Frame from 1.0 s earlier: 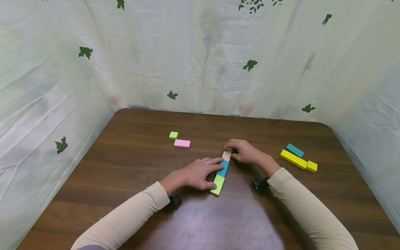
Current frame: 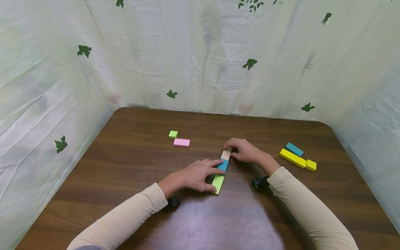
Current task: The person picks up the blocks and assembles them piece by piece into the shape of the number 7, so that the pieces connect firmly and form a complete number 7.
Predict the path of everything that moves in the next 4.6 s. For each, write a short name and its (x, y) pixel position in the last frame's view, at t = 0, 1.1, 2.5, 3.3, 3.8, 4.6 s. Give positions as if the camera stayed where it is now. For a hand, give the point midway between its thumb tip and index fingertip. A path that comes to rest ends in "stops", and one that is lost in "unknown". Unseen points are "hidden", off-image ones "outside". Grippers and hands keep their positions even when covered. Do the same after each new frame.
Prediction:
left hand: (214, 182) (214, 183) (218, 170) stops
right hand: (221, 151) (220, 151) (221, 151) (259, 144) (294, 150) (291, 162)

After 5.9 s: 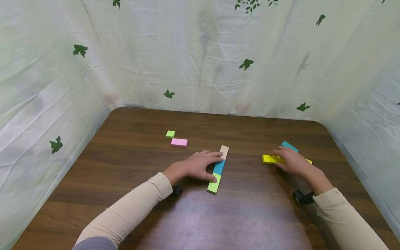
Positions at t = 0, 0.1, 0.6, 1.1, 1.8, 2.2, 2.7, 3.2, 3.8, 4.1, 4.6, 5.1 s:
long yellow block: (275, 160) (274, 159) (266, 155) (254, 147) (244, 143) (238, 141) (237, 141) (233, 141) (233, 141) (232, 142) (230, 143) (228, 143)
right hand: (265, 159) (264, 159) (258, 156) (247, 148) (238, 142) (232, 140) (232, 141) (228, 141) (226, 141) stops

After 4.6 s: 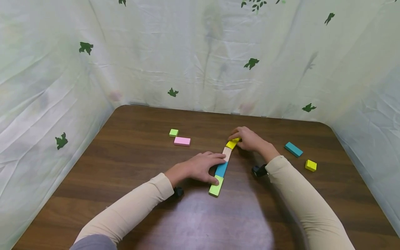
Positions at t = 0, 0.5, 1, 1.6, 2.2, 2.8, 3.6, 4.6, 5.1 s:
right hand: (227, 141) (227, 142) (225, 142) (225, 142) (225, 142) (225, 142) (225, 142) (278, 140) (300, 155)

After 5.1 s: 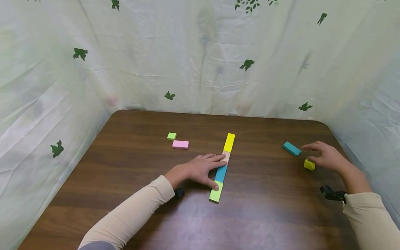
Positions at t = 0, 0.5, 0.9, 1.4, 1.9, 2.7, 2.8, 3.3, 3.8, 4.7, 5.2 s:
small yellow square block: (309, 165) (309, 165) (309, 165) (310, 165) (314, 157) (290, 142) (287, 141) (259, 136) (249, 131) (240, 130) (234, 129)
right hand: (298, 154) (305, 164) (304, 164) (304, 165) (307, 158) (284, 142) (280, 140) (253, 136) (243, 130) (236, 129) (230, 129)

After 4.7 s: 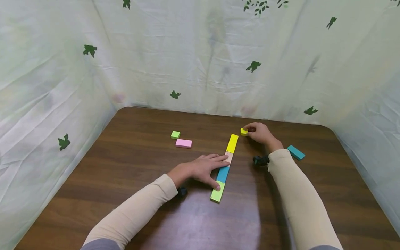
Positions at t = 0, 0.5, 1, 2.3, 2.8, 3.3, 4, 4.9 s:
small yellow square block: (244, 131) (238, 131) stops
teal rectangular block: (296, 152) (296, 152) (296, 152) (296, 152) (296, 152) (296, 152) (295, 152) (286, 143)
right hand: (240, 130) (234, 130) (231, 130) (243, 131) (264, 139) (284, 147) (287, 152) (278, 144)

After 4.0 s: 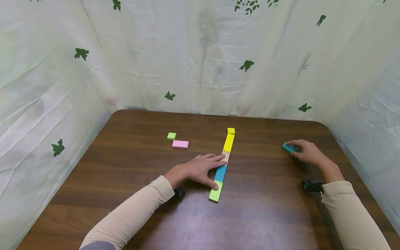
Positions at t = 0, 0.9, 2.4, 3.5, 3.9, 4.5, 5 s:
teal rectangular block: (290, 149) (281, 140) (229, 127) (218, 132) stops
right hand: (282, 149) (273, 141) (222, 128) (211, 132) (214, 129) (217, 130) (221, 127)

